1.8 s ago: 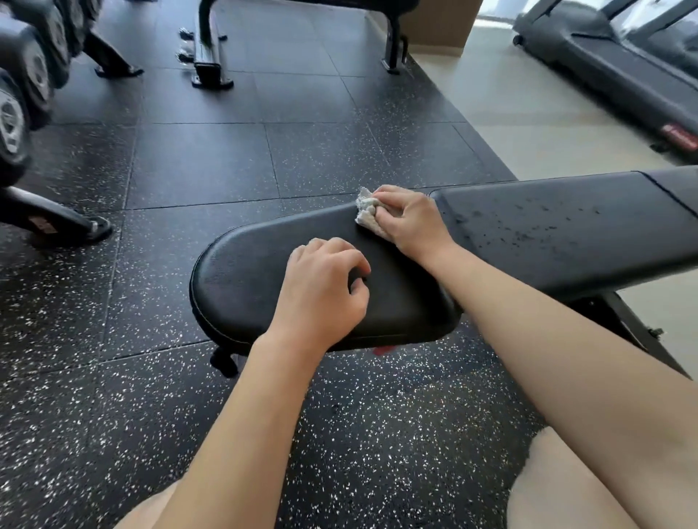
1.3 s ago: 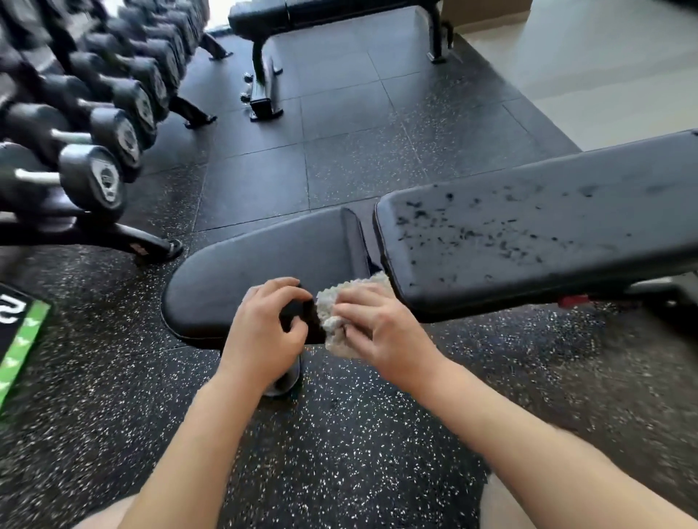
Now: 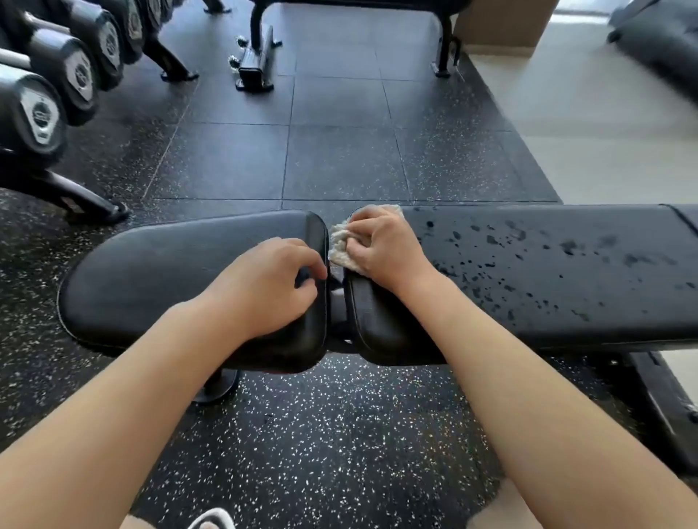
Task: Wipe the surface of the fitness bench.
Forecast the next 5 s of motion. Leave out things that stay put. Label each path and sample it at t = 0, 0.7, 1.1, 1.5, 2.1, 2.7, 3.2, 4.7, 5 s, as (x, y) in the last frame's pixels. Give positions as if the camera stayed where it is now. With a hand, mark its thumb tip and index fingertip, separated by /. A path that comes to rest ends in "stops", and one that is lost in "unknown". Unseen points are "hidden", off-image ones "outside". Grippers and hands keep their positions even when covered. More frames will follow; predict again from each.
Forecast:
small white cleaning cloth: (350, 240) (382, 324) (381, 215) (419, 307) (392, 239) (415, 236) (457, 254) (410, 264) (456, 307)
left hand: (309, 281)/(326, 279) (342, 272)/(357, 269) (342, 273)/(355, 268) (369, 275)/(378, 257) (369, 280)/(372, 257) (372, 279)/(370, 256) (371, 276)/(374, 256) (373, 273)/(374, 259) (377, 271)/(377, 256)
right hand: (352, 242)/(344, 240) (385, 332)/(374, 322) (384, 210)/(380, 207) (421, 313)/(412, 300) (397, 245)/(389, 233) (420, 239)/(413, 233) (458, 256)/(452, 244) (412, 269)/(410, 258) (461, 316)/(451, 302)

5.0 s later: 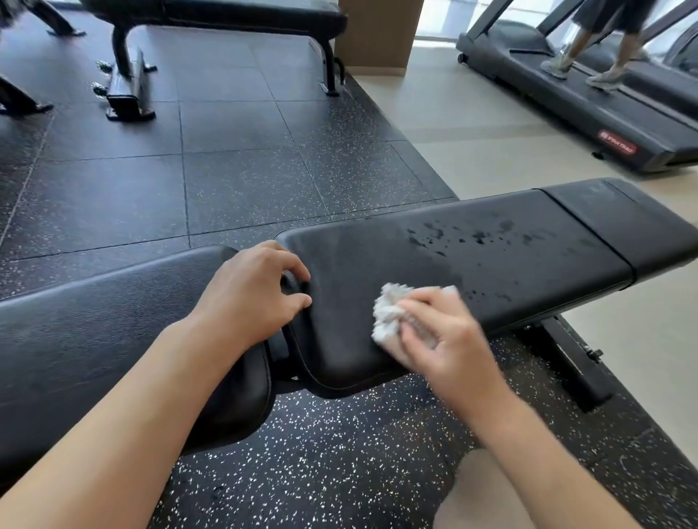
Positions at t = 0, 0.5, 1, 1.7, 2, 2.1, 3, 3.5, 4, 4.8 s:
small white cleaning cloth: (399, 316) (356, 319) (422, 309) (394, 258) (420, 302) (405, 256) (402, 223) (418, 322) (404, 231) (422, 215)
left hand: (312, 297)/(308, 280) (327, 289)/(338, 279) (363, 301)/(371, 295) (363, 300)/(370, 296) (363, 300)/(369, 296) (364, 301)/(369, 296) (367, 303)/(368, 297) (366, 302)/(369, 295) (364, 303)/(370, 296) (404, 312)/(410, 297)
right hand: (405, 324)/(394, 312) (355, 325)/(346, 312) (429, 314)/(419, 305) (401, 257)/(391, 252) (425, 305)/(411, 297) (408, 255)/(398, 247) (405, 219)/(399, 218) (422, 327)/(410, 314) (410, 228)/(401, 223) (428, 208)/(418, 208)

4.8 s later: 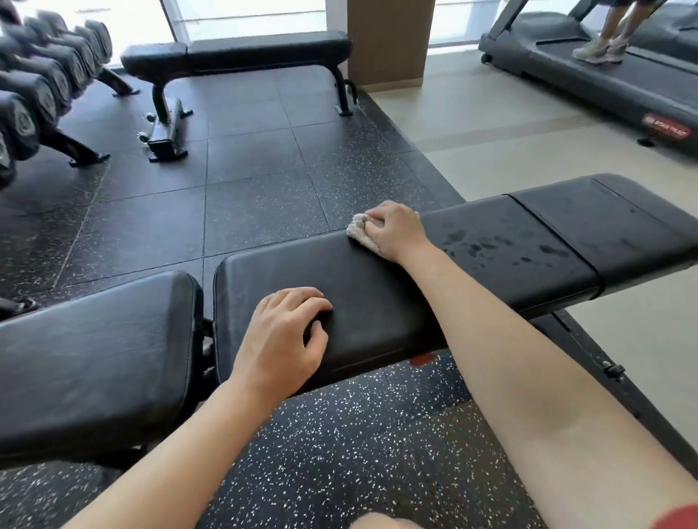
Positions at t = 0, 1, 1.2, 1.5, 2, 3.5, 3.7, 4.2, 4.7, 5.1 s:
small white cleaning cloth: (363, 231) (382, 243) (389, 265) (407, 315) (416, 246) (366, 317) (419, 269) (366, 317) (490, 295) (454, 217)
left hand: (316, 327)/(327, 312) (361, 307)/(366, 295) (356, 306)/(361, 295) (358, 305)/(361, 294) (364, 305)/(372, 296) (281, 322)/(290, 323) (291, 325)/(300, 328) (299, 327)/(309, 326) (440, 291)/(450, 287) (441, 292)/(450, 288)
right hand: (366, 225)/(362, 225) (388, 242)/(383, 236) (395, 264)/(390, 255) (412, 317)/(408, 302) (423, 244)/(418, 237) (374, 319)/(368, 316) (423, 263)/(417, 258) (372, 321)/(362, 309) (499, 297)/(485, 286) (459, 213)/(452, 211)

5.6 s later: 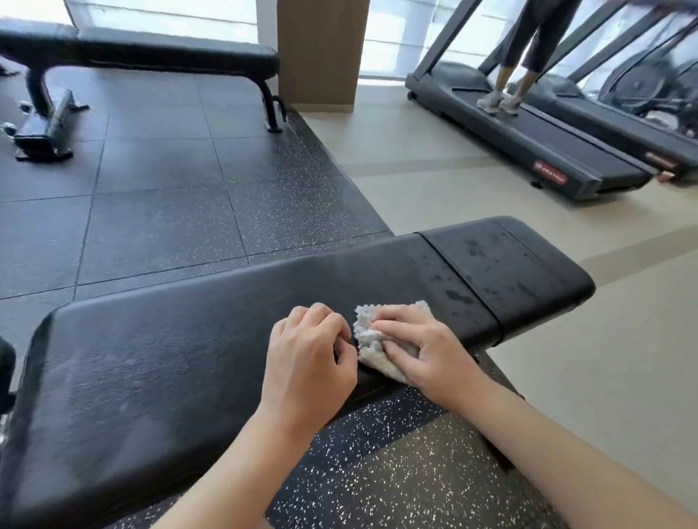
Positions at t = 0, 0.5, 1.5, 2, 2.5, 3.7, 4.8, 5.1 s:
small white cleaning cloth: (378, 338) (313, 256) (357, 370) (363, 335) (459, 317) (434, 334) (374, 247) (376, 267)
left hand: (336, 346)/(342, 346) (335, 348)/(341, 349) (298, 344)/(310, 316) (314, 354)/(326, 337) (362, 360)/(378, 350) (380, 337)/(387, 332) stops
right hand: (385, 345)/(372, 335) (319, 251)/(314, 258) (358, 381)/(342, 366) (367, 339)/(357, 327) (466, 318)/(458, 306) (434, 336)/(423, 321) (383, 241)/(381, 250) (388, 268)/(373, 263)

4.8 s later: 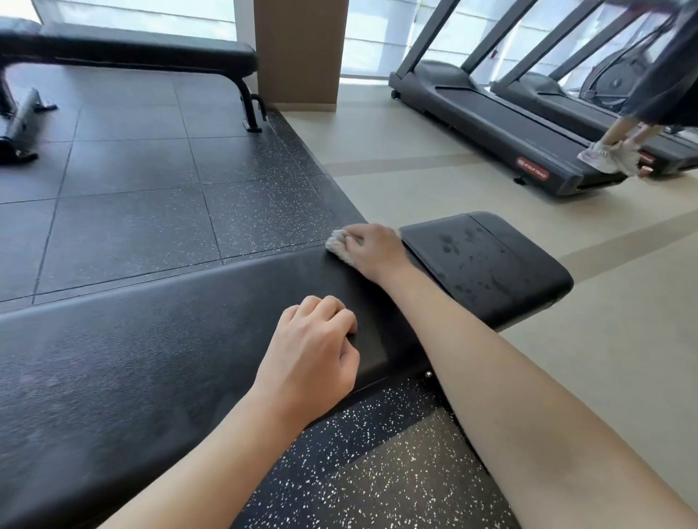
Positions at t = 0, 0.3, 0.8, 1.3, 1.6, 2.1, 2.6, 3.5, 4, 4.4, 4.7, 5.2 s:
small white cleaning cloth: (341, 245) (342, 267) (366, 293) (393, 277) (381, 326) (341, 273) (194, 399) (156, 409) outside (239, 334) (244, 329) (395, 336)
left hand: (341, 345)/(348, 338) (339, 346)/(347, 337) (340, 346)/(347, 339) (339, 346)/(346, 342) (338, 346)/(345, 341) (278, 372)/(293, 357) (118, 425)/(139, 406) outside outside outside (18, 477)/(38, 470) (345, 368)/(361, 353)
right hand: (350, 239)/(349, 249) (354, 267)/(339, 262) (372, 296)/(364, 288) (395, 268)/(395, 264) (379, 327)/(374, 320) (341, 264)/(343, 263) (199, 403)/(192, 397) (168, 406)/(159, 404) outside (239, 329)/(237, 319) (245, 322)/(244, 312) (403, 337)/(394, 327)

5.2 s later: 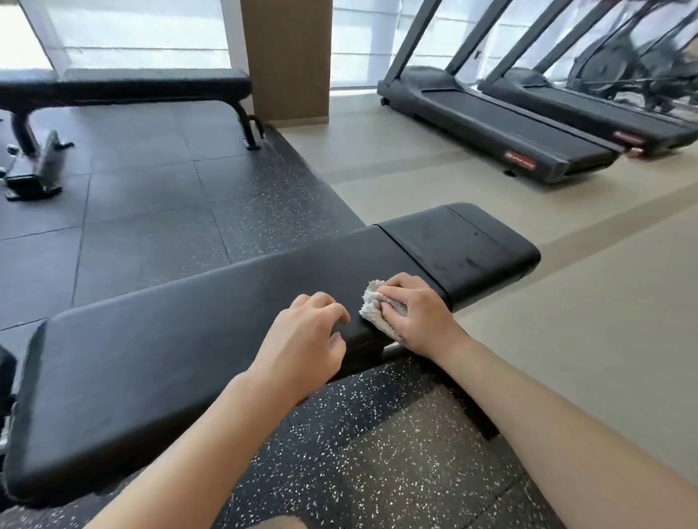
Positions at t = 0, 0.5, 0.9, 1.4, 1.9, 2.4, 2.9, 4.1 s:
small white cleaning cloth: (378, 307) (438, 281) (390, 226) (445, 284) (381, 233) (437, 284) (401, 228) (443, 260)
left hand: (336, 328)/(348, 318) (409, 302)/(409, 298) (409, 304)/(410, 297) (404, 264)/(412, 263) (375, 258)/(381, 250) (382, 252)/(389, 246) (395, 254)/(399, 248) (395, 245)/(399, 241)
right hand: (385, 306)/(378, 300) (444, 280)/(438, 279) (395, 220)/(391, 229) (447, 284)/(439, 285) (382, 225)/(376, 226) (438, 281)/(429, 278) (401, 219)/(398, 217) (447, 258)/(438, 254)

